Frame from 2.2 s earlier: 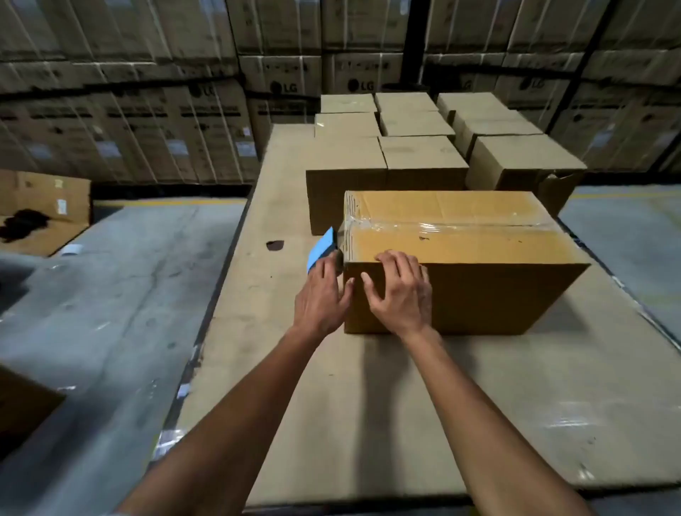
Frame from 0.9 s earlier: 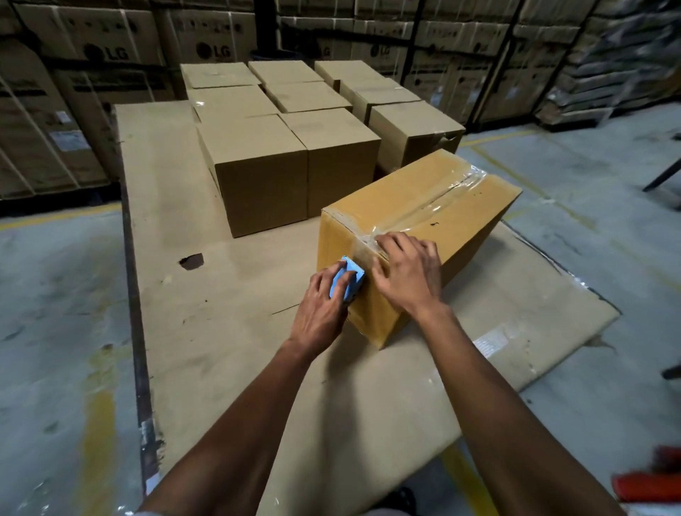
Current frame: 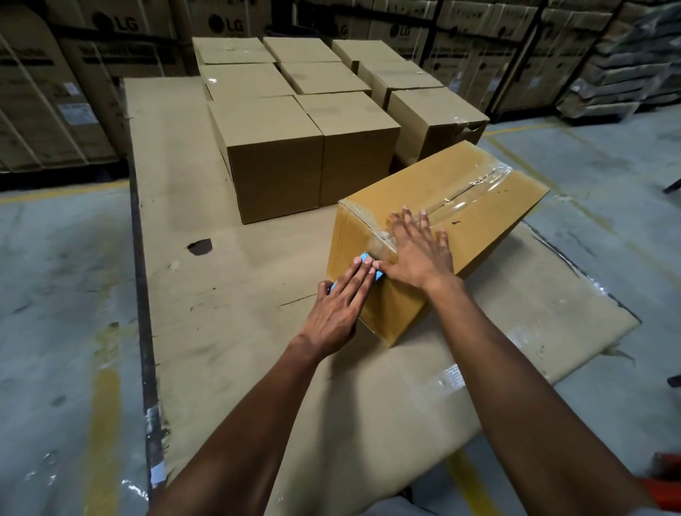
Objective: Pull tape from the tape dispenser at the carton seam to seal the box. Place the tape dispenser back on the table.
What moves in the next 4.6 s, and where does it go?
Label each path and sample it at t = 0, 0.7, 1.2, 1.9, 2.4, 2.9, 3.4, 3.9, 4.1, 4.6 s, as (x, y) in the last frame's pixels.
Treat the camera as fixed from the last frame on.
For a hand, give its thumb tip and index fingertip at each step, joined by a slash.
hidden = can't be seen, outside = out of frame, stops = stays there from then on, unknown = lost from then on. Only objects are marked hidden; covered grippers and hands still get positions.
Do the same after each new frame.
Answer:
blue tape dispenser with tape roll: (360, 276) (355, 276) (359, 273) (358, 273) (360, 274) (357, 280) (322, 290) (298, 297) (291, 297) (281, 294)
left hand: (343, 308)/(368, 266) (342, 310)/(364, 269) (358, 302)/(365, 269) (343, 302)/(364, 265) (351, 297)/(367, 264) (351, 303)/(359, 270) (320, 293)/(322, 265) (289, 278)/(293, 271) (283, 279)/(288, 272) (292, 284)/(282, 266)
right hand: (372, 261)/(397, 208) (369, 265)/(396, 207) (369, 265)/(393, 206) (371, 265)/(388, 205) (370, 263)/(394, 203) (366, 270)/(395, 203) (344, 287)/(329, 225) (314, 285)/(302, 258) (307, 282)/(298, 259) (297, 281)/(300, 270)

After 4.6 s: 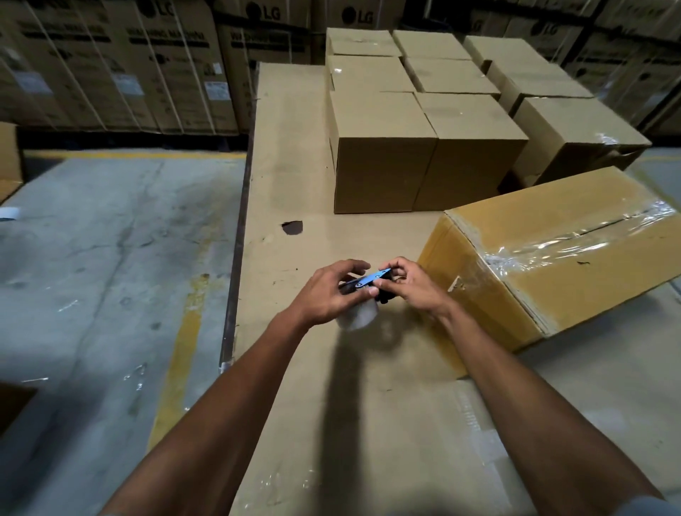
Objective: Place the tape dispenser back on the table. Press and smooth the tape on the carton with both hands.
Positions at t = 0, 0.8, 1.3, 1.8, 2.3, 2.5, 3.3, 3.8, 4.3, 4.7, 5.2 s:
blue tape dispenser with tape roll: (362, 296) (345, 306) (343, 303) (348, 306) (337, 310) stops
left hand: (375, 289)/(368, 268) (342, 317)/(347, 286) (335, 314)/(340, 288) (353, 306)/(354, 278) (477, 292)/(466, 250) (494, 304)/(475, 262) (483, 324)/(468, 282) (469, 305)/(461, 270) (471, 261)/(482, 247) (474, 258)/(483, 245) (468, 265)/(482, 244)
right hand: (378, 286)/(383, 275) (360, 305)/(362, 300) (363, 300)/(355, 297) (380, 283)/(368, 279) (482, 245)/(483, 218) (503, 261)/(498, 239) (508, 251)/(536, 230) (515, 250)/(527, 229) (482, 284)/(500, 259) (492, 267)/(507, 247) (487, 273)/(499, 248)

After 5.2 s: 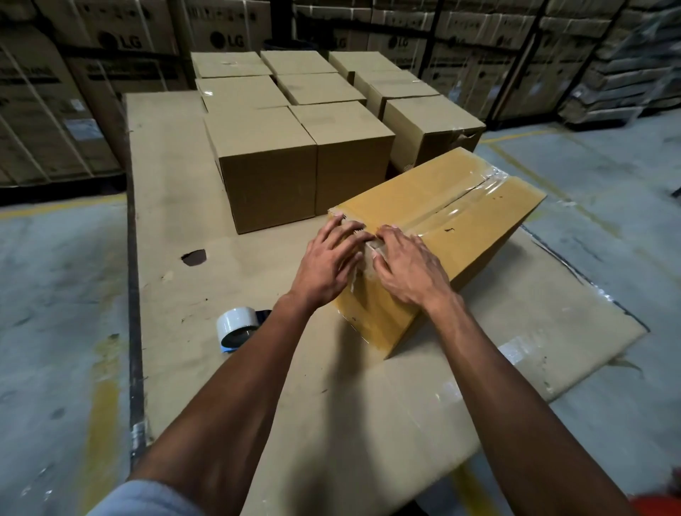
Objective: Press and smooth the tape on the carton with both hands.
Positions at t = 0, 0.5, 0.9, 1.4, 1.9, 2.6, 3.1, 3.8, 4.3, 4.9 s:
left hand: (359, 252)/(367, 230) (361, 269)/(365, 234) (367, 262)/(365, 233) (367, 257)/(365, 233) (367, 258)/(371, 231) (367, 250)/(379, 229) (365, 250)/(376, 231) (355, 257)/(375, 231) (362, 250)/(372, 234) (361, 256)/(368, 232)
right hand: (374, 255)/(381, 231) (370, 277)/(383, 225) (364, 271)/(381, 225) (366, 267)/(382, 221) (366, 266)/(387, 218) (373, 257)/(391, 230) (370, 262)/(392, 229) (368, 272)/(392, 229) (373, 261)/(383, 233) (373, 269)/(391, 238)

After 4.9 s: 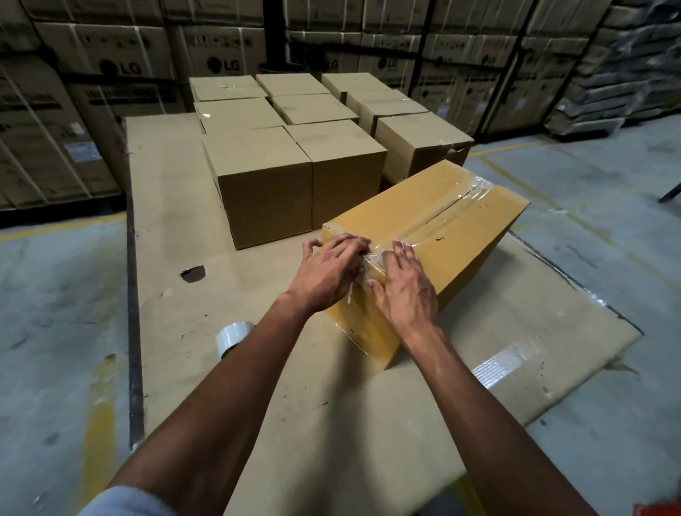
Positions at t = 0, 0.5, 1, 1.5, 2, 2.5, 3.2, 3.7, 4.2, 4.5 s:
yellow-brown taped carton: (421, 257) (421, 257) (421, 257) (421, 257) (420, 253) (401, 241) (377, 224) (365, 214) (373, 209) (373, 209)
blue tape dispenser with tape roll: (235, 339) (235, 339) (235, 339) (235, 339) (235, 339) (235, 339) (235, 339) (235, 339) (235, 339) (260, 334)
left hand: (359, 267)/(366, 244) (358, 261)/(370, 241) (357, 281)/(369, 244) (363, 274)/(363, 234) (421, 298)/(413, 260) (357, 267)/(351, 231) (340, 245)/(342, 214) (323, 224)/(330, 189) (281, 299)/(268, 272) (259, 331)/(242, 311)
right hand: (371, 279)/(387, 249) (369, 267)/(389, 241) (369, 280)/(389, 242) (363, 272)/(381, 235) (430, 252)/(437, 231) (384, 258)/(393, 227) (363, 234)/(397, 202) (360, 220)/(384, 183) (321, 291)/(326, 270) (282, 330)/(287, 330)

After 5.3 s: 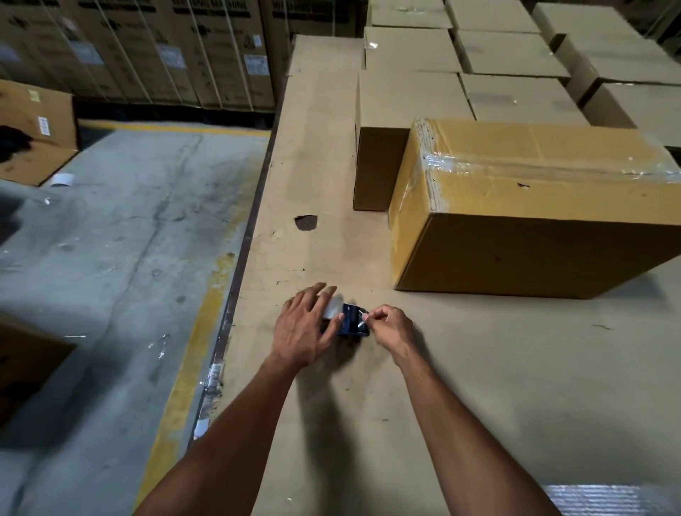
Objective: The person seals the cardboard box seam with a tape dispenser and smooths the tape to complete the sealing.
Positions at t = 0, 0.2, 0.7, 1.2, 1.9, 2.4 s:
blue tape dispenser with tape roll: (343, 318) (344, 319) (341, 315) (340, 311) (328, 259) (329, 238)
left hand: (340, 312)/(331, 286) (347, 316)/(339, 292) (335, 310)/(324, 280) (339, 310)/(319, 281) (318, 249)/(306, 236) (323, 226)/(305, 209)
right hand: (364, 317)/(368, 325) (361, 317)/(364, 326) (364, 318)/(364, 319) (372, 311)/(370, 314) (360, 266)/(353, 269) (359, 243)/(354, 249)

